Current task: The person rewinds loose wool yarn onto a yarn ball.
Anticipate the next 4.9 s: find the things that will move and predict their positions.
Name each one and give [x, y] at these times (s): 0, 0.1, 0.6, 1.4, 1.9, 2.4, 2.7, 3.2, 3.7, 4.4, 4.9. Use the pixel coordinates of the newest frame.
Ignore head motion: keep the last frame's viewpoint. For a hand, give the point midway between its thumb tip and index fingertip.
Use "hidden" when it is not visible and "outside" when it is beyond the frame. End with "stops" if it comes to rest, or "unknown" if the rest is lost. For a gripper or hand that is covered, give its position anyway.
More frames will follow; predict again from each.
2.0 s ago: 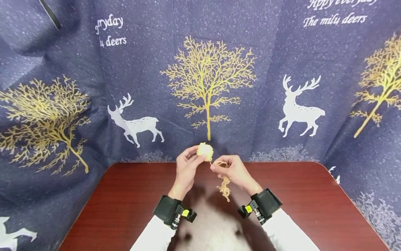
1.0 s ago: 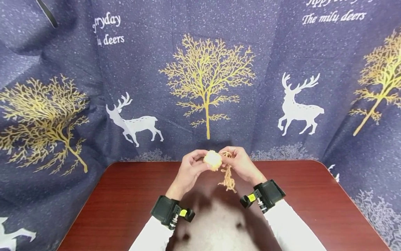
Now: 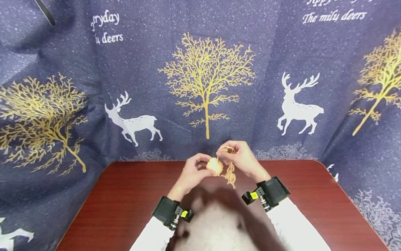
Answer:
pale yellow yarn ball with loose strand: [215, 167] [216, 168] [209, 154] [211, 163] [213, 163] [206, 153] [211, 163] [217, 174] [205, 153] [194, 151] [182, 150]
left hand: [212, 167] [213, 168] [204, 155] [209, 164] [209, 163] [204, 156] [210, 164] [215, 174] [203, 153] [192, 152] [180, 151]
right hand: [217, 154] [217, 153] [214, 159] [217, 157] [217, 157] [212, 169] [213, 166] [215, 161] [214, 164] [232, 172] [279, 190]

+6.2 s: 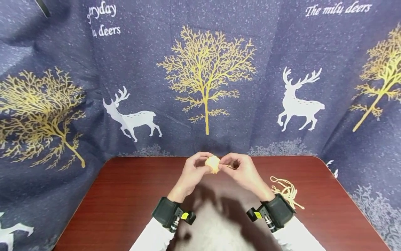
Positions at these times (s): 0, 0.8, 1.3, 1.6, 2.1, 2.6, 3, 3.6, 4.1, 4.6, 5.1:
pale yellow yarn ball with loose strand: [213, 164] [217, 170] [219, 169] [213, 155] [212, 164] [220, 176] [211, 155] [212, 167] [220, 184] [208, 156] [209, 167]
left hand: [212, 163] [217, 169] [217, 170] [209, 156] [212, 164] [218, 176] [207, 155] [212, 168] [219, 184] [205, 157] [210, 170]
right hand: [218, 166] [221, 160] [221, 161] [217, 168] [219, 167] [223, 163] [217, 169] [221, 167] [229, 157] [219, 172] [223, 170]

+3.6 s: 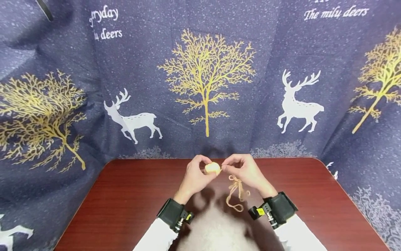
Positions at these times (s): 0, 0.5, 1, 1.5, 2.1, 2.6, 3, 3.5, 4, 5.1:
pale yellow yarn ball with loose strand: [212, 169] [221, 185] [209, 157] [210, 169] [220, 178] [206, 153] [210, 168] [221, 189] [210, 161] [221, 190]
left hand: [213, 170] [220, 185] [205, 158] [210, 171] [218, 179] [204, 155] [210, 171] [220, 190] [205, 163] [219, 189]
right hand: [222, 168] [229, 158] [220, 173] [224, 172] [224, 164] [217, 177] [221, 172] [229, 158] [222, 173] [223, 165]

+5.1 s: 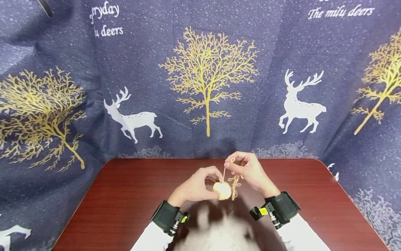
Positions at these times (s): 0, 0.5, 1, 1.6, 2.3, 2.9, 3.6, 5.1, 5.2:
pale yellow yarn ball with loose strand: [222, 190] [216, 173] [200, 151] [217, 184] [214, 182] [210, 161] [223, 190] [222, 182] [220, 177]
left hand: [221, 190] [213, 173] [196, 154] [216, 184] [211, 181] [208, 163] [220, 189] [219, 182] [216, 177]
right hand: [225, 165] [223, 173] [221, 183] [225, 177] [224, 177] [220, 186] [224, 174] [224, 169] [222, 171]

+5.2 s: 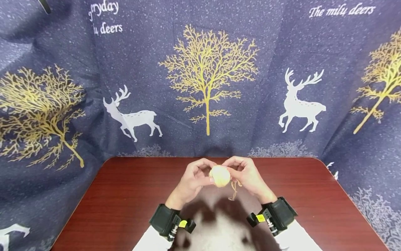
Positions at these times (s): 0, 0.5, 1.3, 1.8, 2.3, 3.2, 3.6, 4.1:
pale yellow yarn ball with loose strand: [220, 176] [207, 154] [220, 181] [213, 163] [209, 159] [218, 186] [214, 173] [207, 157]
left hand: [215, 176] [204, 157] [216, 180] [207, 161] [205, 157] [218, 185] [211, 174] [205, 160]
right hand: [222, 170] [216, 178] [225, 164] [218, 174] [216, 176] [219, 175] [220, 172] [215, 180]

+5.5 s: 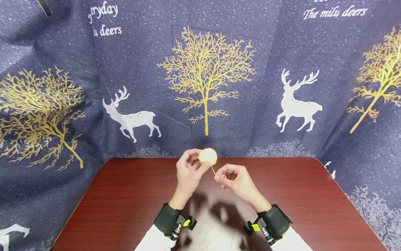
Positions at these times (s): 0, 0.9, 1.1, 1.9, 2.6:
pale yellow yarn ball with loose strand: [208, 157] [217, 181] [211, 169] [212, 162] [214, 174]
left hand: [206, 159] [215, 180] [206, 170] [210, 164] [214, 175]
right hand: [215, 178] [220, 168] [217, 171] [215, 173] [217, 178]

